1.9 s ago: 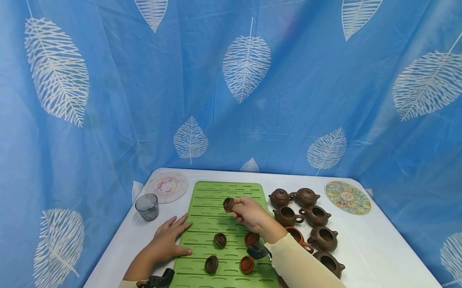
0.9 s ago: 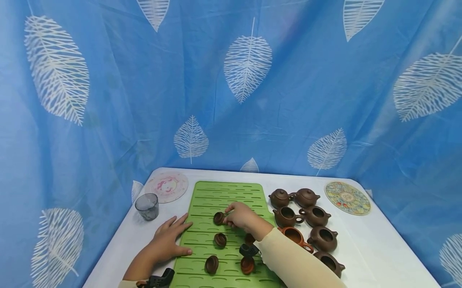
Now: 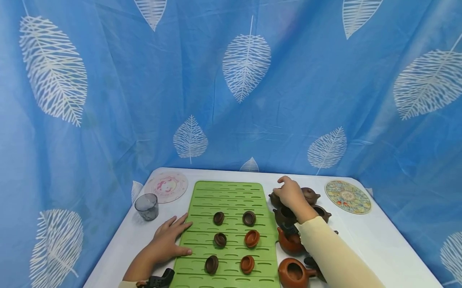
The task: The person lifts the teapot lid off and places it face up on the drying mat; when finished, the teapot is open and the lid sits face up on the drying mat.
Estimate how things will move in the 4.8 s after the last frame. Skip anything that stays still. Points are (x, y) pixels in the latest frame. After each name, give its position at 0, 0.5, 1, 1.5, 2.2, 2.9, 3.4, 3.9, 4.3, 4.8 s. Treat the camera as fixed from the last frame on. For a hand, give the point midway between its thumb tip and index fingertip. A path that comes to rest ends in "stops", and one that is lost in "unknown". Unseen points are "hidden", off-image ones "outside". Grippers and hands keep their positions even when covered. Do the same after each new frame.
dark brown teapot lid: (280, 193) (280, 193) (281, 193) (282, 186) (283, 186) (262, 186) (245, 194) (245, 201) stops
right hand: (278, 187) (284, 193) (284, 193) (288, 188) (284, 189) (264, 188) (249, 197) (249, 204) (251, 206) (258, 199)

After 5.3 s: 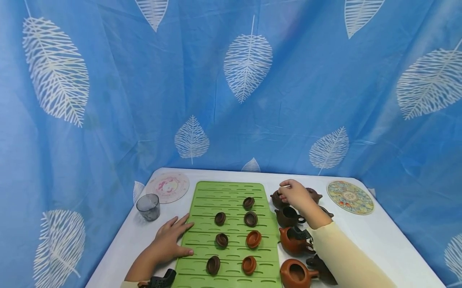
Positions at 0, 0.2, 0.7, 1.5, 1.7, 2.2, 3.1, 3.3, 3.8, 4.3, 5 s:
brown clay teapot lid: (311, 192) (310, 192) (308, 193) (308, 193) (308, 193) (309, 190) (317, 187) (315, 185) (296, 181) (269, 183) (240, 187)
right hand: (281, 189) (292, 186) (313, 190) (315, 192) (315, 193) (317, 191) (316, 191) (315, 189) (296, 184) (272, 186) (241, 189)

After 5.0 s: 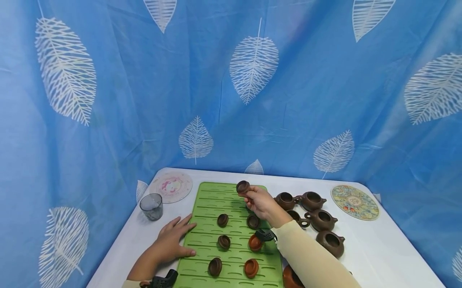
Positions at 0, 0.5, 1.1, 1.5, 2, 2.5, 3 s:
brown clay teapot lid: (243, 188) (225, 190) (217, 194) (218, 200) (216, 198) (214, 197) (214, 193)
right hand: (244, 190) (227, 193) (219, 197) (224, 203) (225, 203) (215, 197) (218, 194)

